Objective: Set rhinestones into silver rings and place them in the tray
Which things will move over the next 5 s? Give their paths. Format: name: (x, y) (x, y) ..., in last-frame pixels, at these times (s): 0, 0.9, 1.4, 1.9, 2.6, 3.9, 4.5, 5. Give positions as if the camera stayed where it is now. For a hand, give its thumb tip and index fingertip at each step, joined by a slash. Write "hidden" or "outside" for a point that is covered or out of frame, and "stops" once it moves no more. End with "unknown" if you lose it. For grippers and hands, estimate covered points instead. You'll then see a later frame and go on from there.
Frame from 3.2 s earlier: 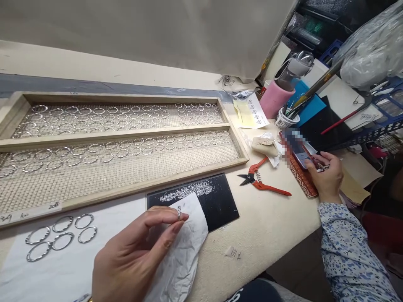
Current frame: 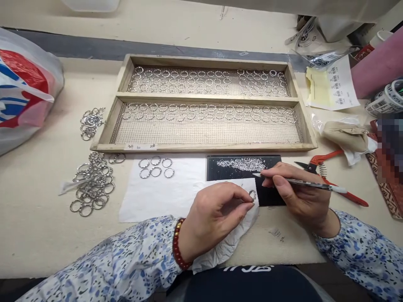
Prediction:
silver ring: (252, 195) (257, 206) (255, 203) (253, 201) (244, 185) (239, 178) stops
rhinestone picker pen: (300, 182) (269, 185) (277, 183) (289, 183) (277, 179) (289, 192) stops
left hand: (251, 205)/(255, 207) (253, 211)/(255, 214) (253, 209)/(254, 213) (251, 206)/(253, 209) (242, 192)/(245, 193) (243, 186)/(240, 188) stops
right hand: (274, 180)/(264, 174) (261, 182)/(246, 175) (264, 178)/(251, 171) (274, 175)/(259, 166) (258, 176)/(252, 177) (269, 190)/(264, 187) stops

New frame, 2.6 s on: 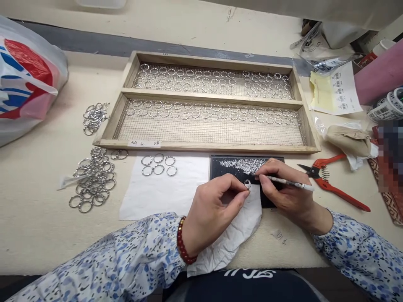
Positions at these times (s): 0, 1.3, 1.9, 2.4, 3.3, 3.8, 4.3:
silver ring: (247, 185) (243, 178) (243, 179) (243, 178) (243, 179) (240, 173) (239, 174)
rhinestone picker pen: (282, 180) (295, 194) (295, 194) (293, 194) (294, 195) (297, 182) (289, 178)
left hand: (246, 193)/(248, 194) (247, 187)/(243, 188) (246, 188)/(244, 188) (245, 189)/(243, 189) (246, 189)/(244, 188) (244, 183)/(241, 182) (244, 183)/(242, 182)
right hand: (262, 177)/(257, 178) (274, 191)/(270, 188) (275, 192)/(270, 188) (272, 192)/(267, 188) (274, 193)/(270, 188) (271, 177)/(265, 172) (266, 176)/(261, 175)

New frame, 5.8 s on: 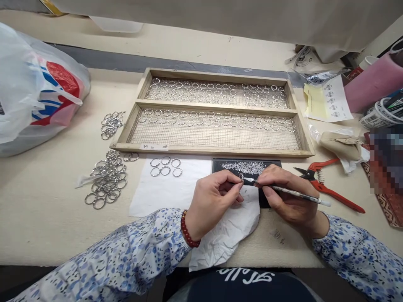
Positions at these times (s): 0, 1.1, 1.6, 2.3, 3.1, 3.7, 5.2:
rhinestone picker pen: (286, 191) (290, 178) (284, 177) (288, 190) (287, 189) (287, 189) (288, 184)
right hand: (264, 189)/(258, 185) (267, 177)/(264, 177) (263, 176)/(259, 175) (265, 189)/(260, 184) (265, 188)/(260, 184) (264, 189)/(260, 183) (268, 185)/(267, 182)

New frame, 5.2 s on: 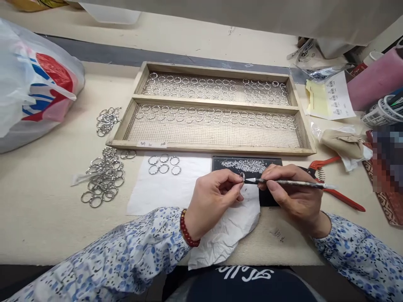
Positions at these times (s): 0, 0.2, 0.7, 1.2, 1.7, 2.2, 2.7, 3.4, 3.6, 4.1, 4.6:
rhinestone picker pen: (290, 183) (288, 183) (288, 182) (289, 182) (292, 176) (293, 177) (291, 190) (292, 191) stops
right hand: (268, 184)/(268, 181) (266, 183)/(265, 180) (265, 182)/(263, 178) (267, 182)/(266, 180) (269, 173)/(267, 176) (270, 175)/(268, 177) (265, 188)/(263, 187) (266, 189)/(264, 187) (266, 189)/(263, 187) (268, 188)/(266, 186) (269, 186)/(266, 184)

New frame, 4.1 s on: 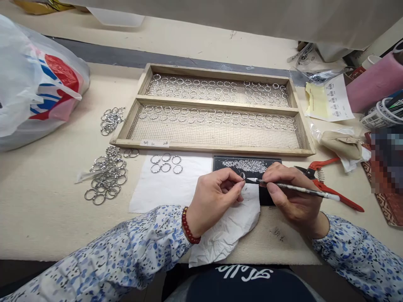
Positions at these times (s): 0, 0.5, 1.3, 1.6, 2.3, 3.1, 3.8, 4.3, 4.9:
rhinestone picker pen: (292, 189) (293, 187) (290, 189) (289, 189) (289, 189) (291, 176) (293, 183) (288, 187) (288, 186)
right hand: (268, 187)/(265, 185) (269, 185)/(266, 183) (265, 188)/(262, 184) (265, 188)/(262, 185) (265, 188)/(262, 185) (268, 173)/(266, 175) (269, 179)/(267, 177) (266, 186)/(262, 183) (266, 186)/(263, 183)

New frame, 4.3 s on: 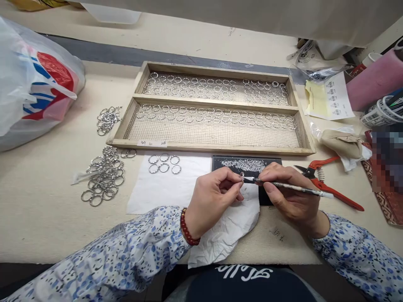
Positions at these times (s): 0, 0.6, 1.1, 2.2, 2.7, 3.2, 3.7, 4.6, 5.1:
rhinestone picker pen: (288, 187) (289, 186) (295, 178) (289, 183) (288, 182) (293, 174) (295, 175) (292, 190) (293, 190)
right hand: (265, 186)/(262, 183) (265, 186)/(263, 183) (270, 174)/(267, 175) (266, 183)/(265, 181) (266, 183)/(264, 181) (270, 171)/(268, 174) (271, 172)/(270, 175) (266, 190)/(263, 187) (267, 189)/(265, 187)

